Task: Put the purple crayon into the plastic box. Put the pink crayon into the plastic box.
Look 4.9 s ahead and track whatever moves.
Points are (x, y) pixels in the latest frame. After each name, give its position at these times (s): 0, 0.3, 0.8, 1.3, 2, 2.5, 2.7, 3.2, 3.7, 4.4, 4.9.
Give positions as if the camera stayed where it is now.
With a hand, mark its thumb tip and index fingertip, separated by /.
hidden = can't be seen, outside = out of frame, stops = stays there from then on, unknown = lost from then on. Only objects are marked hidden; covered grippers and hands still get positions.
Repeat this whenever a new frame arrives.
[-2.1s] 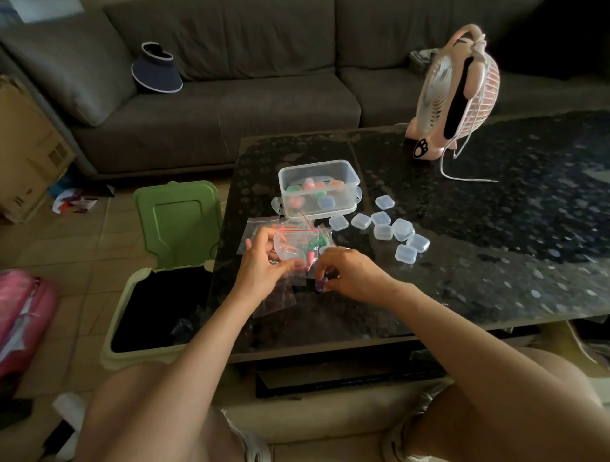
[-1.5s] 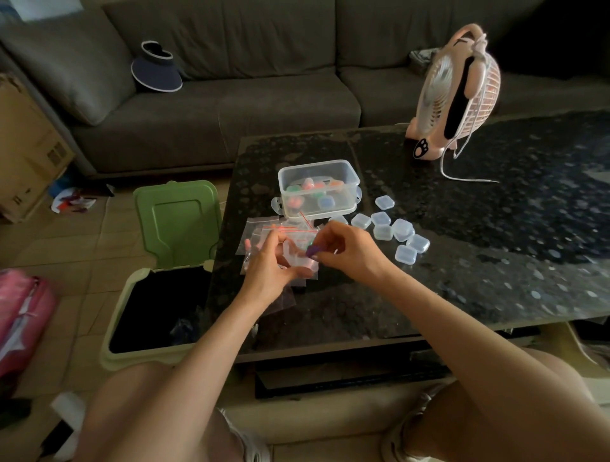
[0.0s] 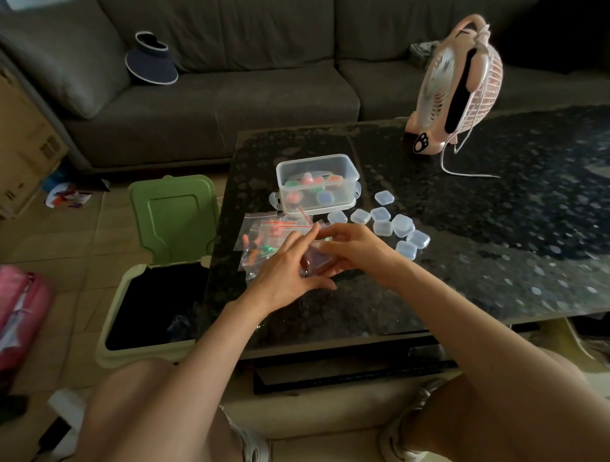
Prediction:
small clear plastic case: (315, 260) (325, 241) (319, 234) (323, 161) (325, 175) stops
clear zip bag: (276, 297) (276, 297) (276, 297) (273, 272) (190, 203) hidden hidden hidden hidden hidden hidden
clear zip bag: (301, 253) (301, 253) (301, 253) (301, 253) (301, 253) (301, 253) (301, 253) (296, 250) (305, 257) (322, 276) (319, 284)
bright pink crayon pieces: (305, 259) (305, 259) (305, 259) (305, 259) (305, 259) (305, 259) (305, 259) (307, 264) (309, 270) (330, 282) (324, 293)
left hand: (335, 282)/(318, 219) (292, 243)/(283, 227) (277, 281)/(243, 247) (264, 248)/(253, 237) (173, 208)/(163, 197) (149, 284)/(132, 285) (175, 247)/(155, 240) (289, 258)/(271, 247) (300, 253)/(292, 245) (321, 248)/(314, 255) (330, 255)/(306, 259)
right hand: (314, 247)/(312, 241) (324, 249)/(321, 233) (315, 232)/(315, 228) (323, 161)/(324, 163) (316, 240)/(313, 238) (318, 246)/(315, 242) (317, 247)/(315, 243) (305, 259)/(312, 250) (313, 247)/(320, 228) (328, 255)/(328, 239) (324, 269)/(328, 255)

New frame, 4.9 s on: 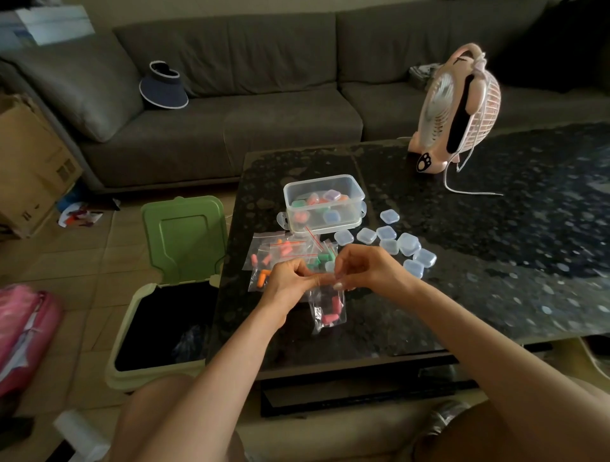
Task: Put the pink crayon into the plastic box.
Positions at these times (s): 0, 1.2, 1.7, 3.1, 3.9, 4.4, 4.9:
small clear plastic case: (331, 267) (331, 267) (331, 267) (331, 267) (331, 267) (336, 273) (345, 272)
clear zip bag: (328, 304) (346, 325) (343, 330) (335, 287) (337, 282) (316, 296) (286, 312)
bright pink crayon pieces: (333, 313) (352, 338) (348, 343) (330, 286) (329, 289) (333, 293) (333, 293)
left hand: (338, 275)/(314, 279) (332, 297)/(327, 298) (329, 297)/(327, 296) (315, 286)/(321, 291) (317, 281)/(322, 286) (304, 261)/(305, 274) (278, 271)/(271, 262)
right hand: (333, 289)/(336, 276) (350, 305)/(337, 288) (346, 309)/(344, 301) (348, 268)/(351, 265) (359, 278)/(344, 261) (339, 277)/(325, 257) (345, 277)/(337, 254)

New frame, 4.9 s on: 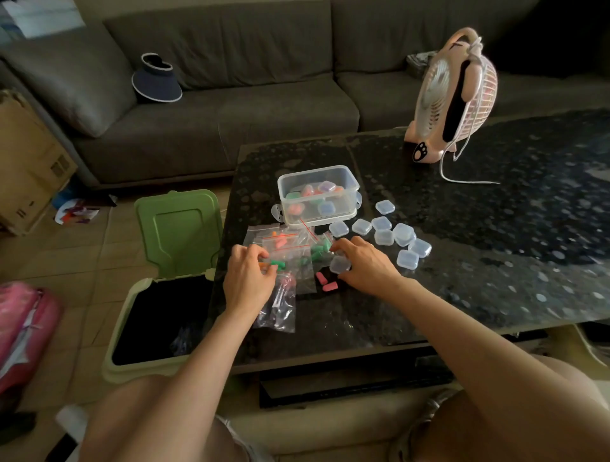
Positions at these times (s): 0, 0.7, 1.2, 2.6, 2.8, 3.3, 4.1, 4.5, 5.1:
small clear plastic case: (339, 264) (313, 258) (315, 261) (303, 256) (303, 254) (305, 260) (301, 259) (312, 268) (309, 249)
clear zip bag: (276, 303) (278, 315) stops
bright pink crayon pieces: (326, 283) (326, 283) (326, 283) (327, 285) (326, 289) (320, 257) (315, 264) (312, 268) (309, 250)
left hand: (273, 264)/(265, 255) (326, 265)/(307, 245) (328, 267)/(314, 254) (313, 269)/(303, 249) (316, 263)/(299, 248) (318, 269)/(301, 250) (327, 270)/(304, 245) (330, 279)/(314, 234) (283, 271)/(252, 268)
right hand: (340, 268)/(332, 245) (317, 267)/(302, 248) (311, 259)/(305, 259) (322, 283)/(328, 277) (322, 291)/(325, 282) (316, 261)/(320, 255) (315, 255)/(315, 249) (306, 263)/(312, 251) (306, 243)/(307, 246)

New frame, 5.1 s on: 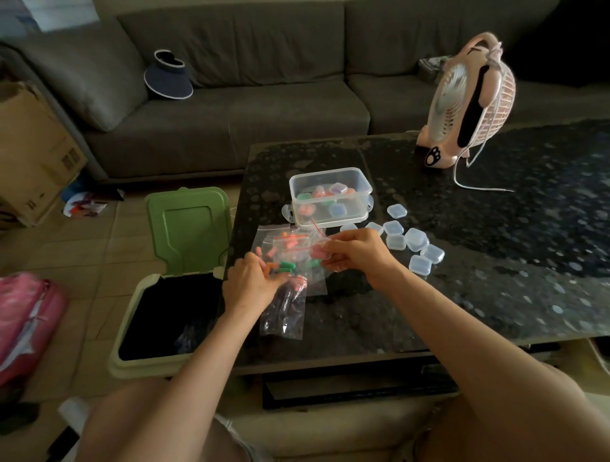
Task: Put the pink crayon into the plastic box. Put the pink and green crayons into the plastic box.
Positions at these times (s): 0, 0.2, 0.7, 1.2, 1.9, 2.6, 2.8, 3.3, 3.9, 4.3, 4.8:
small clear plastic case: (321, 251) (320, 246) (313, 190) (303, 194) stops
clear zip bag: (284, 311) (278, 313) (261, 287) (181, 242) hidden hidden hidden hidden hidden hidden hidden
clear zip bag: hidden hidden (305, 279) (305, 279) (321, 271) (328, 266) (324, 274) (317, 286) (339, 294) (339, 293) (333, 283)
bright pink crayon pieces: (321, 251) (320, 247) (312, 189) (303, 194) stops
salmon pink crayon piece: hidden hidden (294, 284) (294, 284) (317, 281) (331, 283) (316, 287) (306, 297) (330, 307) (330, 305) (331, 303)
salmon pink crayon piece: hidden hidden (301, 282) (301, 282) (320, 275) (335, 277) (324, 282) (314, 294) (340, 305) stops
left hand: (293, 272)/(262, 268) (290, 292)/(264, 272) (268, 266)/(264, 265) (180, 235)/(177, 232) (169, 260)/(169, 261) (320, 244)/(311, 242) (310, 248)/(307, 241) (331, 262)/(317, 256) (333, 265)/(327, 259) (331, 273)/(323, 274) (328, 258)/(317, 268)
right hand: (319, 245)/(320, 248) (322, 241)/(321, 240) (319, 180)/(328, 181) (314, 274)/(323, 254) (334, 262)/(321, 250) (352, 270)/(329, 251) (347, 267)/(329, 255) (329, 269)/(326, 254) (343, 274)/(331, 264) (345, 275)/(341, 269) (353, 295)/(357, 282)

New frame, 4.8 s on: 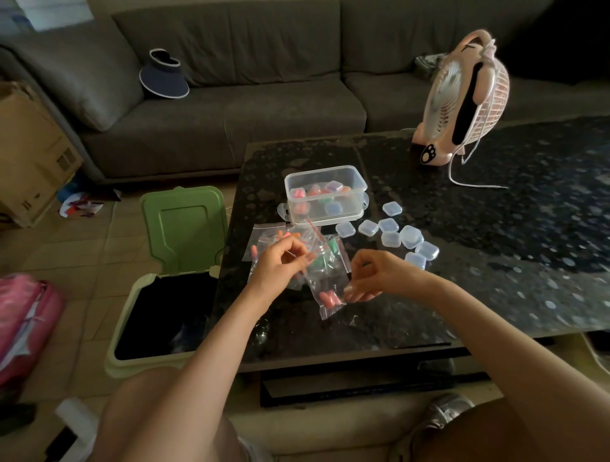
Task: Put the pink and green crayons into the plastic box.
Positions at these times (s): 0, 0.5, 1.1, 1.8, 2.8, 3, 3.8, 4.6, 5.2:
small clear plastic case: (415, 260) (415, 260) (415, 260) (415, 260) (415, 260) (415, 260) hidden (333, 259) (315, 264)
clear zip bag: (327, 281) (326, 281) (328, 275) (329, 275) (329, 276) (331, 275) (303, 298) (272, 318) (272, 318)
salmon pink crayon piece: (326, 300) (328, 284) (323, 271) (318, 294) stops
salmon pink crayon piece: (335, 298) (337, 283) (333, 265) (325, 261) (317, 285) (321, 284) stops
left hand: (323, 256)/(311, 266) (303, 269)/(306, 280) (309, 275)/(310, 288) (310, 274)/(311, 287) (308, 273)/(311, 290) (313, 269)/(315, 286) (283, 265)/(283, 259) (317, 274)/(311, 255) (327, 273)/(312, 258)
right hand: (347, 292)/(352, 280) (349, 288)/(344, 276) (344, 266)/(345, 259) (331, 255)/(330, 251) (328, 259)/(333, 255) (330, 254)/(332, 252) (404, 268)/(408, 246) (330, 265)/(325, 254) (310, 263)/(309, 263)

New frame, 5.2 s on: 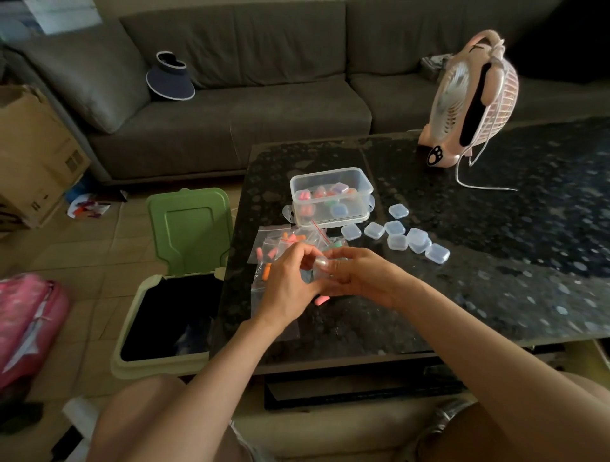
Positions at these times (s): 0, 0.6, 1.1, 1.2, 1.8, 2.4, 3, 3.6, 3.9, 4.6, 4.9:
small clear plastic case: (321, 268) (317, 277) (279, 259) (278, 259) (298, 264) (299, 265) (304, 267) (300, 259) (299, 259) (306, 270) (319, 247)
salmon pink crayon piece: (322, 299) (322, 299) (322, 299) (322, 301) (307, 267) (303, 277) (312, 281) (307, 271) (307, 269) (307, 275) (318, 251)
salmon pink crayon piece: (329, 287) (329, 287) (329, 287) (329, 287) (329, 287) (329, 280) (313, 256) (307, 264) (305, 262) (307, 268) (319, 246)
left hand: (333, 277)/(318, 261) (333, 285)/(317, 269) (287, 275)/(270, 259) (285, 276)/(271, 258) (312, 284)/(293, 264) (310, 282)/(293, 262) (318, 282)/(304, 262) (314, 276)/(298, 256) (314, 273)/(293, 246) (322, 274)/(315, 250) (290, 271)/(268, 258)
right hand: (315, 267)/(315, 266) (309, 269)/(318, 263) (323, 307)/(315, 290) (319, 306)/(318, 291) (306, 269)/(313, 263) (325, 277)/(333, 271) (310, 256)/(313, 253) (303, 264)/(311, 262) (307, 259)/(312, 256) (306, 262)/(309, 257) (322, 241)/(323, 239)

